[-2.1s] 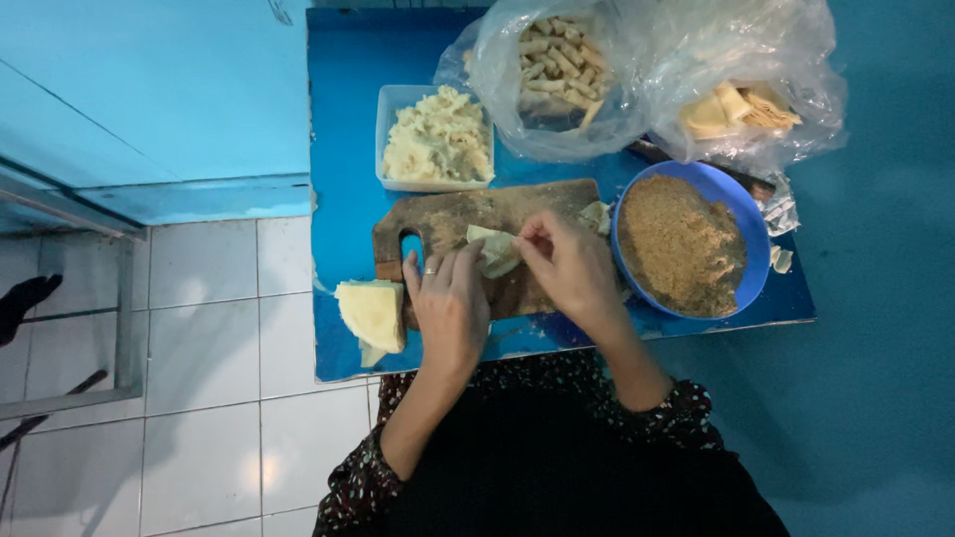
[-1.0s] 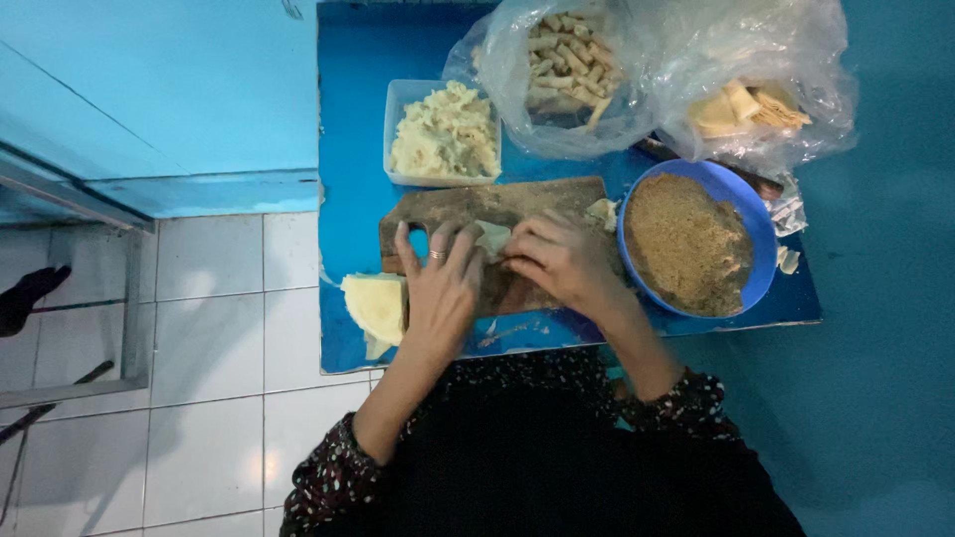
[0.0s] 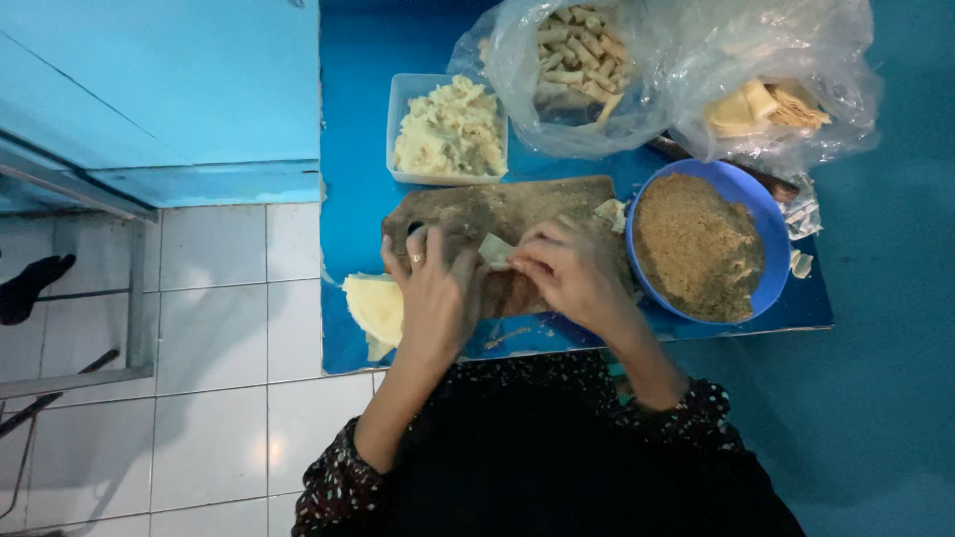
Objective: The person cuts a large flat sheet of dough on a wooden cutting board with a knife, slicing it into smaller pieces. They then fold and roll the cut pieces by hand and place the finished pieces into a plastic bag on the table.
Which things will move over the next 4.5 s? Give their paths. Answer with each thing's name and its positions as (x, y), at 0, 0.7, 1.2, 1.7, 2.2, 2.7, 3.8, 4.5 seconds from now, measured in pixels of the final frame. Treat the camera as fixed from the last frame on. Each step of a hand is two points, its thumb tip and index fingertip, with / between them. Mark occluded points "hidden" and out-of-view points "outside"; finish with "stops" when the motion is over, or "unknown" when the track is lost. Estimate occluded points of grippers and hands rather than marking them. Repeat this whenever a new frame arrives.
thin dough wrapper: (497, 254) (491, 255) (492, 265) (482, 265) (477, 266) hidden hidden hidden
stack of pale dough wrappers: (373, 306) (373, 306) (373, 306) (373, 306) (373, 306) (378, 331) (446, 303) (486, 314)
left hand: (481, 270)/(473, 260) (467, 280)/(472, 260) (474, 288)/(476, 271) (417, 286)/(416, 264) (343, 312)/(331, 291) (366, 323)/(356, 310) (434, 311)/(446, 310) (487, 317)/(478, 323)
right hand: (514, 266)/(517, 259) (510, 270)/(510, 262) (508, 279)/(508, 269) (477, 238)/(495, 220) (480, 277)/(483, 258) (574, 136)/(610, 99) (478, 328)/(489, 281) (516, 315)/(512, 308)

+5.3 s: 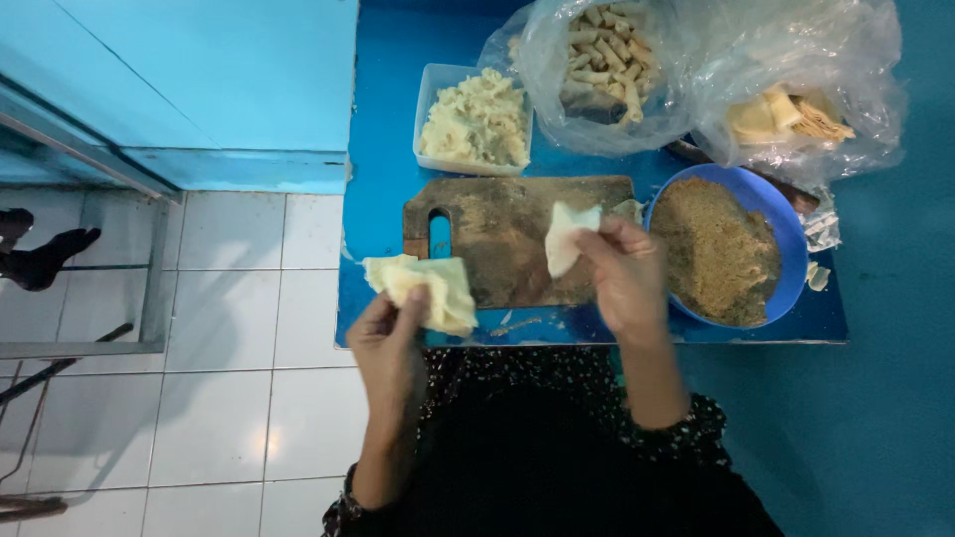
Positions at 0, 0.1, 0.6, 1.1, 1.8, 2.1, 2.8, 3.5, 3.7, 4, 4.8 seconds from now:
stack of pale dough wrappers: (434, 292) (422, 291) (461, 281) (462, 285) (417, 283) (412, 280) (418, 285) (453, 276) (437, 281) (399, 274) (371, 277)
thin dough wrapper: (569, 236) (539, 214) (481, 240) (481, 240) (481, 240) (481, 240) hidden hidden hidden hidden hidden
thin dough wrapper: hidden hidden hidden (474, 278) (523, 215) (488, 241) (481, 239) (476, 213) (476, 213) hidden hidden
thin dough wrapper: hidden hidden hidden hidden hidden hidden hidden (467, 264) (498, 248) (485, 230) (482, 244)
left hand: (420, 292)/(425, 285) (400, 296)/(408, 282) (451, 292)/(455, 303) (472, 300)/(469, 300) (399, 280)/(407, 269) (386, 279)/(399, 267) (394, 288)/(406, 276) (449, 289)/(449, 290) (411, 278)/(414, 281) (382, 273)/(354, 243) (485, 290)/(475, 259)
right hand: (574, 239)/(573, 227) (542, 240)/(541, 232) (489, 309)/(495, 281) (489, 316)/(495, 301) (539, 237)/(534, 227) (517, 279)/(497, 258) (482, 215)/(495, 210) (468, 282)/(470, 270) (520, 242)/(519, 232) (499, 266)/(486, 247) (510, 176)/(511, 163)

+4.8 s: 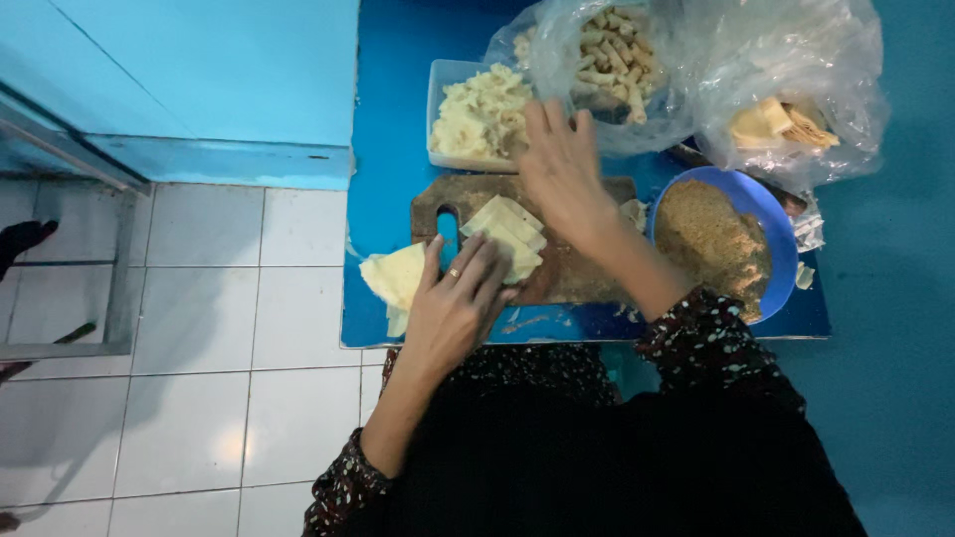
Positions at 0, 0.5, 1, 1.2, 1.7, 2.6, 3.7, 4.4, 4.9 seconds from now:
left hand: (511, 291)/(502, 260) (511, 297)/(496, 259) (518, 296)/(503, 261) (513, 297)/(497, 263) (521, 294)/(507, 261) (480, 271)/(464, 272) (498, 280)/(499, 259) (478, 291)/(485, 263) (489, 260)/(484, 254)
right hand: (533, 177)/(533, 164) (522, 270)/(482, 232) (540, 218)/(497, 187) (532, 254)/(496, 211) (592, 210)/(554, 178) (679, 247)/(721, 199) (526, 263)/(541, 231) (509, 275)/(517, 251) (514, 253)/(516, 220)

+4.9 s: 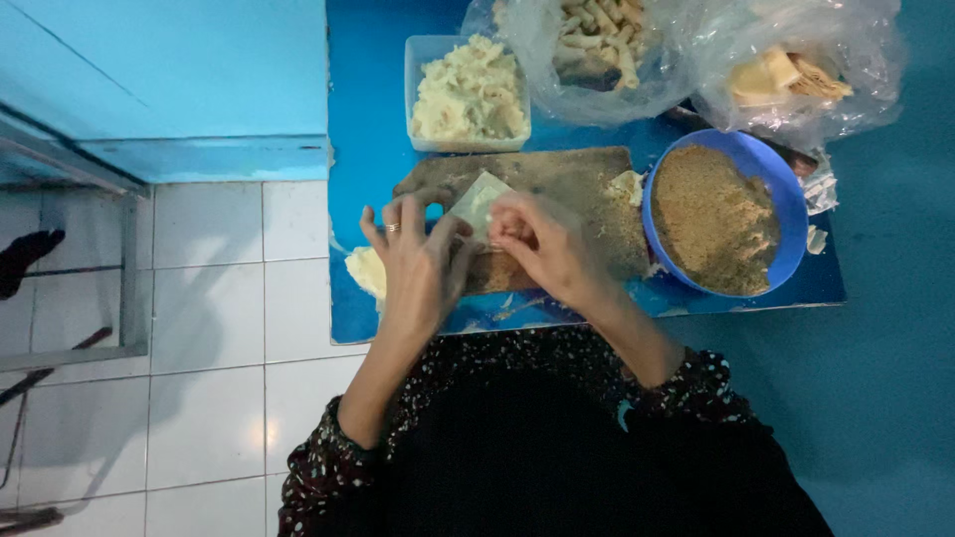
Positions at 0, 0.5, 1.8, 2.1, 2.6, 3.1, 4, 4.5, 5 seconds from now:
left hand: (472, 249)/(466, 243) (463, 234)/(462, 227) (469, 220)/(465, 209) (473, 222)/(470, 214) (463, 223)/(461, 202) (468, 239)/(434, 213) (473, 244)/(459, 243) (465, 237)/(446, 229) (461, 226)/(446, 223)
right hand: (498, 240)/(498, 205) (494, 229)/(495, 201) (495, 221)/(501, 211) (492, 230)/(493, 211) (488, 208)/(492, 198) (492, 154)/(516, 143) (683, 111)/(710, 86) (681, 244)/(668, 215) (513, 223)/(521, 205)

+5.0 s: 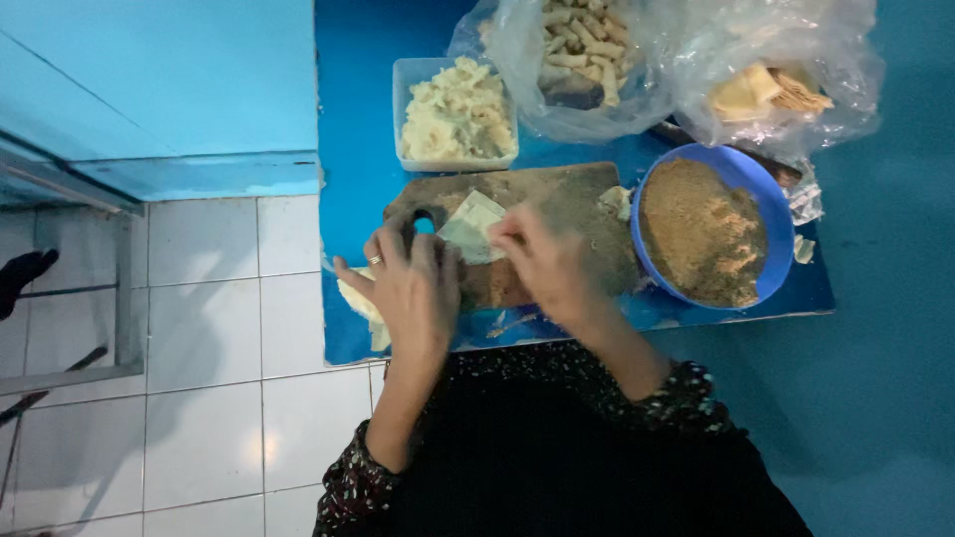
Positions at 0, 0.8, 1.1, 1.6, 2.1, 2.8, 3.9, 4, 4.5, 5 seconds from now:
left hand: (449, 249)/(433, 246) (463, 238)/(461, 220) (468, 249)/(470, 237) (457, 264)/(453, 242) (464, 232)/(454, 220) (466, 229)/(462, 209) (470, 245)/(472, 228) (468, 242)/(472, 231) (465, 226)/(464, 214) (468, 243)/(452, 214)
right hand: (500, 244)/(507, 227) (509, 234)/(512, 226) (509, 240)/(498, 229) (497, 248)/(486, 232) (491, 229)/(495, 218) (492, 225)/(496, 215) (505, 235)/(504, 221) (503, 229)/(507, 220) (503, 232)/(499, 227) (490, 206)/(493, 197)

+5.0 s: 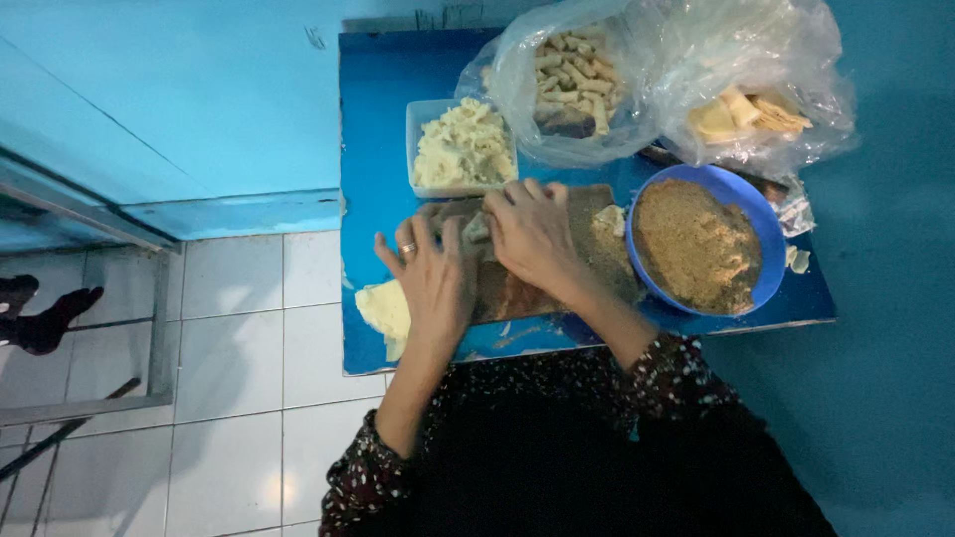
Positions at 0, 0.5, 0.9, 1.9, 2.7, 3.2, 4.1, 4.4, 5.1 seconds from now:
thin dough wrapper: hidden hidden (500, 242) (502, 273) (480, 268) (471, 261) (475, 262) (474, 259) (486, 265)
thin dough wrapper: (479, 227) (483, 229) (607, 108) hidden hidden hidden hidden hidden hidden
left hand: (471, 252)/(456, 226) (461, 256)/(446, 241) (470, 237)/(473, 226) (473, 284)/(475, 275) (458, 282)/(454, 251) (461, 296)/(459, 271) (461, 272)/(456, 257) (455, 280)/(457, 265) (465, 289)/(467, 263)
right hand: (490, 217)/(493, 209) (491, 235)/(492, 218) (604, 118)/(614, 78) (580, 258)/(593, 243) (506, 272)/(513, 261) (492, 283)/(483, 263) (490, 269)/(498, 259) (496, 274)/(496, 264) (507, 277)/(506, 267)

